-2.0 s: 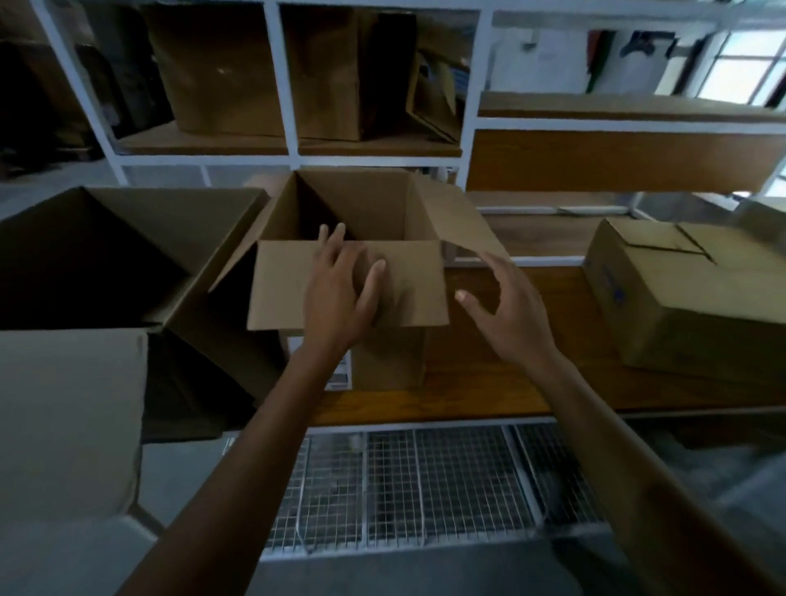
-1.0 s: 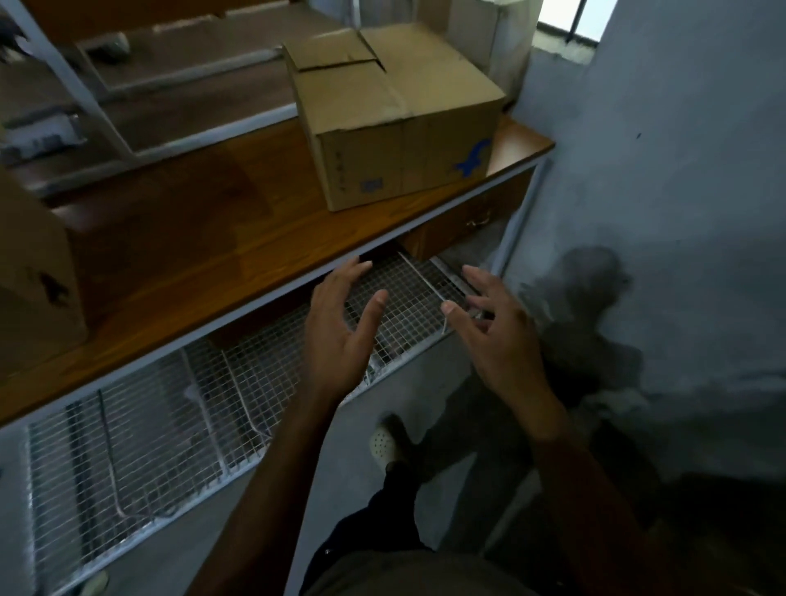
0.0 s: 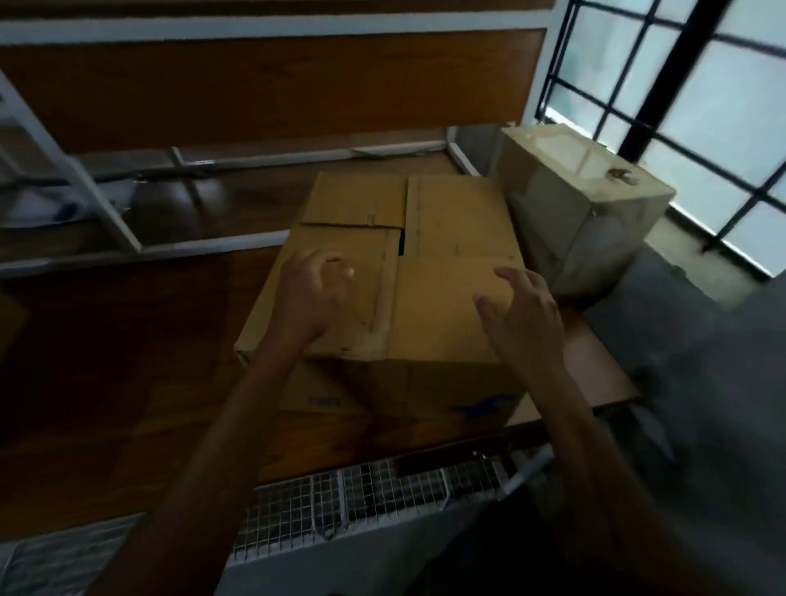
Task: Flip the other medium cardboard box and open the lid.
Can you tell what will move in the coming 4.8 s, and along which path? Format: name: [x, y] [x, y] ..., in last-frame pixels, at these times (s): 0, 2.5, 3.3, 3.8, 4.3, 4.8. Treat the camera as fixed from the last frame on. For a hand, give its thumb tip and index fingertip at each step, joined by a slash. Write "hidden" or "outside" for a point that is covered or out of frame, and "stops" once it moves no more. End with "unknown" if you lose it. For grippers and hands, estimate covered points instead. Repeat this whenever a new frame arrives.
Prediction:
medium cardboard box with blue logo: [393, 295] [286, 260] [320, 312] [312, 322] [287, 367] [287, 385]
left hand: [350, 268]/[337, 254] [149, 188]/[203, 209] [189, 293]/[178, 276] [217, 295]/[215, 270] [176, 237]/[188, 240] [266, 513]/[252, 503]
right hand: [478, 294]/[497, 268] [231, 119]/[266, 125] [200, 310]/[221, 285] [289, 314]/[327, 269] [270, 288]/[293, 246] outside/[287, 502]

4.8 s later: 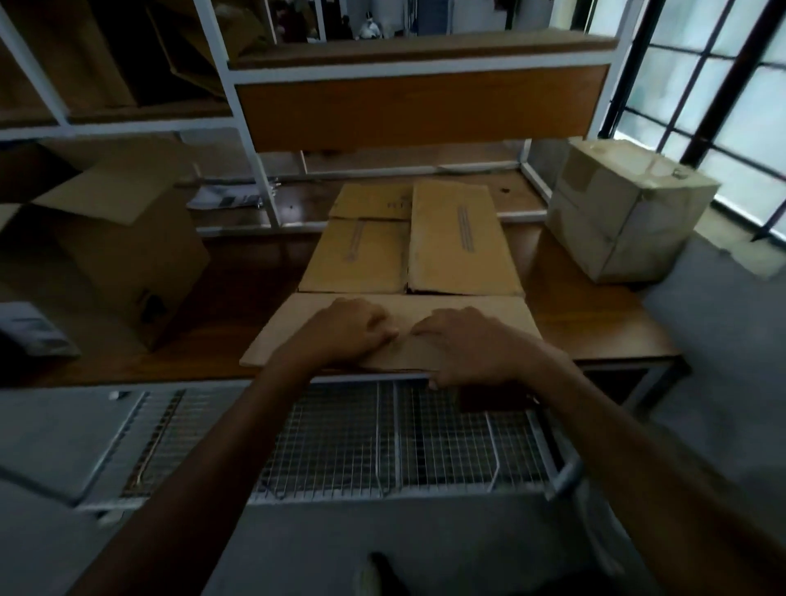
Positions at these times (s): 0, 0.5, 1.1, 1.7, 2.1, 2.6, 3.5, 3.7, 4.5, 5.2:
medium cardboard box with blue logo: [405, 276] [405, 279] [414, 264] [417, 270] [426, 283] [424, 318] [399, 229] [404, 235] [422, 254] [411, 268]
left hand: [397, 326]/[384, 331] [391, 300]/[389, 293] [462, 170]/[479, 204] [529, 302]/[527, 273] [421, 276]/[413, 278] [407, 319]/[396, 313] [361, 176]/[354, 155] [358, 189]/[343, 172] [374, 202]/[356, 195] [359, 219]/[350, 213]
right hand: [421, 383]/[408, 328] [443, 308]/[444, 295] [495, 241]/[507, 230] [536, 293]/[523, 294] [459, 279]/[457, 289] [445, 318]/[461, 336] [427, 179]/[436, 150] [432, 208]/[439, 171] [454, 203]/[456, 194] [416, 229]/[428, 236]

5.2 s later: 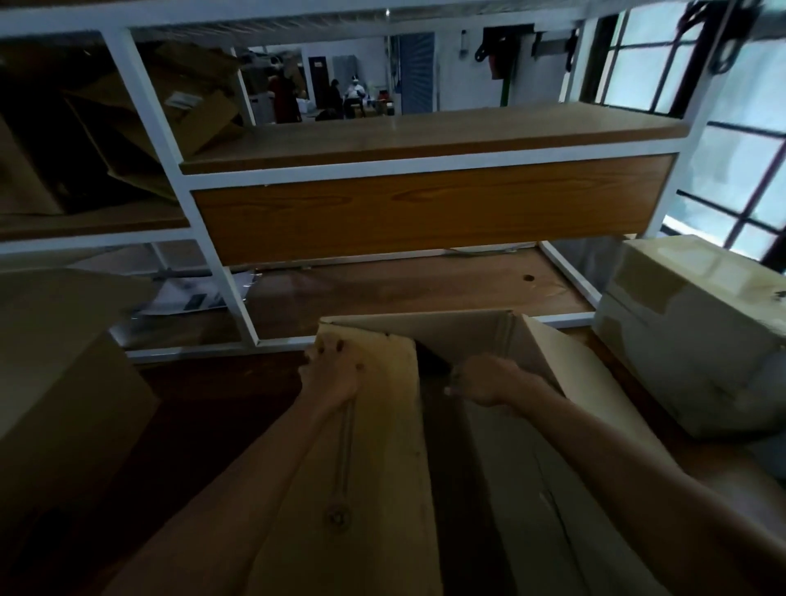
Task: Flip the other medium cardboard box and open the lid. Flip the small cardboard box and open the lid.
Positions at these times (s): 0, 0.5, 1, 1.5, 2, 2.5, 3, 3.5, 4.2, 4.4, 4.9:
medium cardboard box with blue logo: [448, 467] [509, 462] [503, 451] [496, 453] [468, 469] [377, 453] [308, 451] [288, 427] stops
left hand: [362, 364]/[348, 349] [292, 342]/[311, 366] [160, 391]/[161, 378] [284, 438]/[284, 448] [301, 442]/[286, 407] [210, 427]/[210, 404] [128, 477]/[127, 459] [280, 501]/[275, 460] outside outside outside
right hand: [446, 388]/[462, 391] [361, 346]/[338, 368] [210, 466]/[273, 444] [252, 500]/[257, 484] [549, 447]/[569, 418] [429, 443]/[437, 408] [346, 434]/[354, 402] [334, 522]/[357, 461] outside outside outside

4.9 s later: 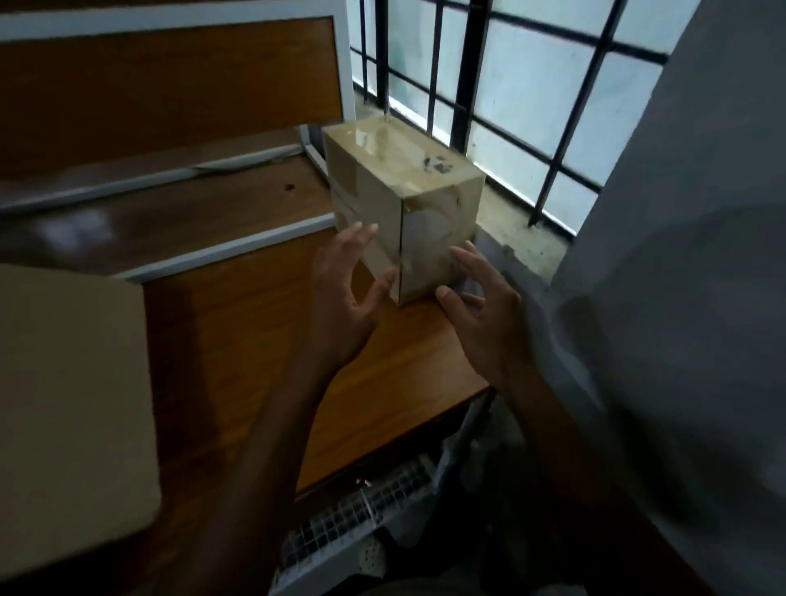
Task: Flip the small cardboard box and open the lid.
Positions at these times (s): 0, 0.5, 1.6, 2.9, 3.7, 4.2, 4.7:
small pale cardboard box: [403, 206] [405, 214] [320, 259] [326, 285] [339, 321] [343, 316] [337, 309]
left hand: [395, 266]/[375, 225] [389, 155]/[381, 144] [223, 255]/[231, 263] [284, 265]/[255, 250] [269, 237]/[252, 222] [262, 214]/[250, 225] [297, 204]/[290, 221]
right hand: [440, 288]/[452, 244] [433, 151]/[452, 128] [282, 250]/[294, 220] [347, 264]/[362, 227] [331, 233]/[329, 219] [308, 212]/[319, 201] [317, 215]/[327, 221]

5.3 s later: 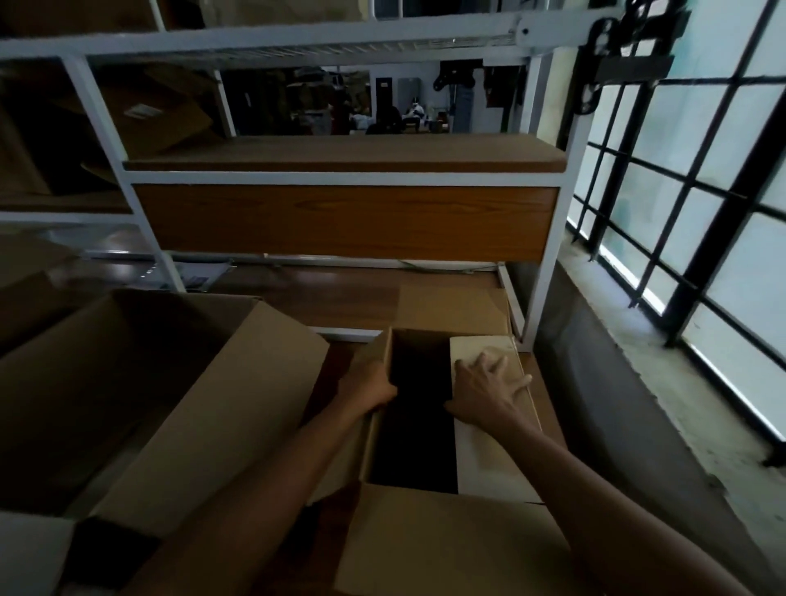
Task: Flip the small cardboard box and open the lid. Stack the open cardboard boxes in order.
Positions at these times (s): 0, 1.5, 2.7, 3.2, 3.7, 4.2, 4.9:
small pale cardboard box: [448, 436] [453, 432] [451, 396] stops
left hand: [398, 386]/[386, 378] [402, 390]/[375, 372] outside unknown
right hand: [442, 404]/[461, 373] [522, 411]/[530, 401] outside outside outside outside outside

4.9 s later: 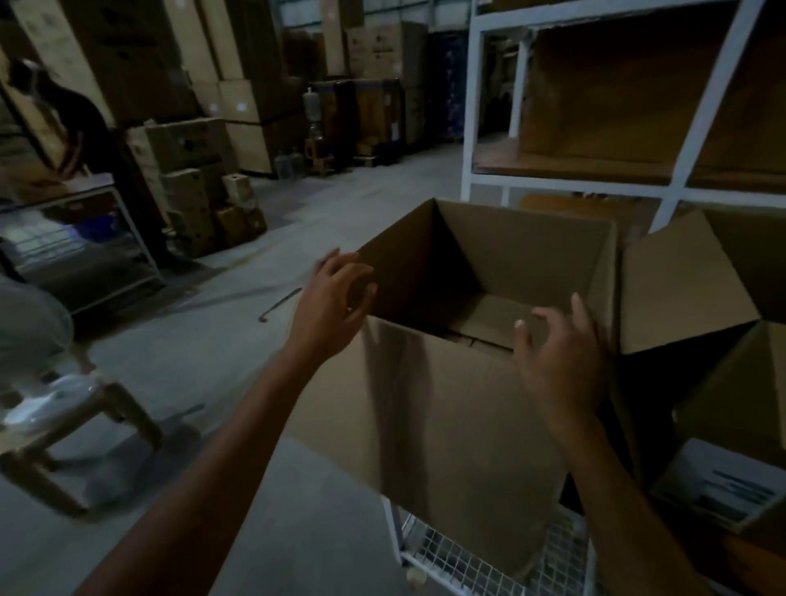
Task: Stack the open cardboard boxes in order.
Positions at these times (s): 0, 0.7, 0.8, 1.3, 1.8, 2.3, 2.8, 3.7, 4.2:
large plain brown cardboard box: [473, 344] [437, 316] [433, 315] [440, 321] [434, 326] stops
left hand: [371, 286]/[369, 271] [346, 262]/[341, 293] [348, 262]/[343, 294] [352, 270]/[341, 301] [389, 346]/[392, 306] outside/[587, 547] outside outside outside
right hand: [516, 324]/[532, 313] [564, 349]/[568, 375] [559, 352]/[564, 380] [572, 358]/[576, 384] [484, 410]/[545, 381] outside unknown

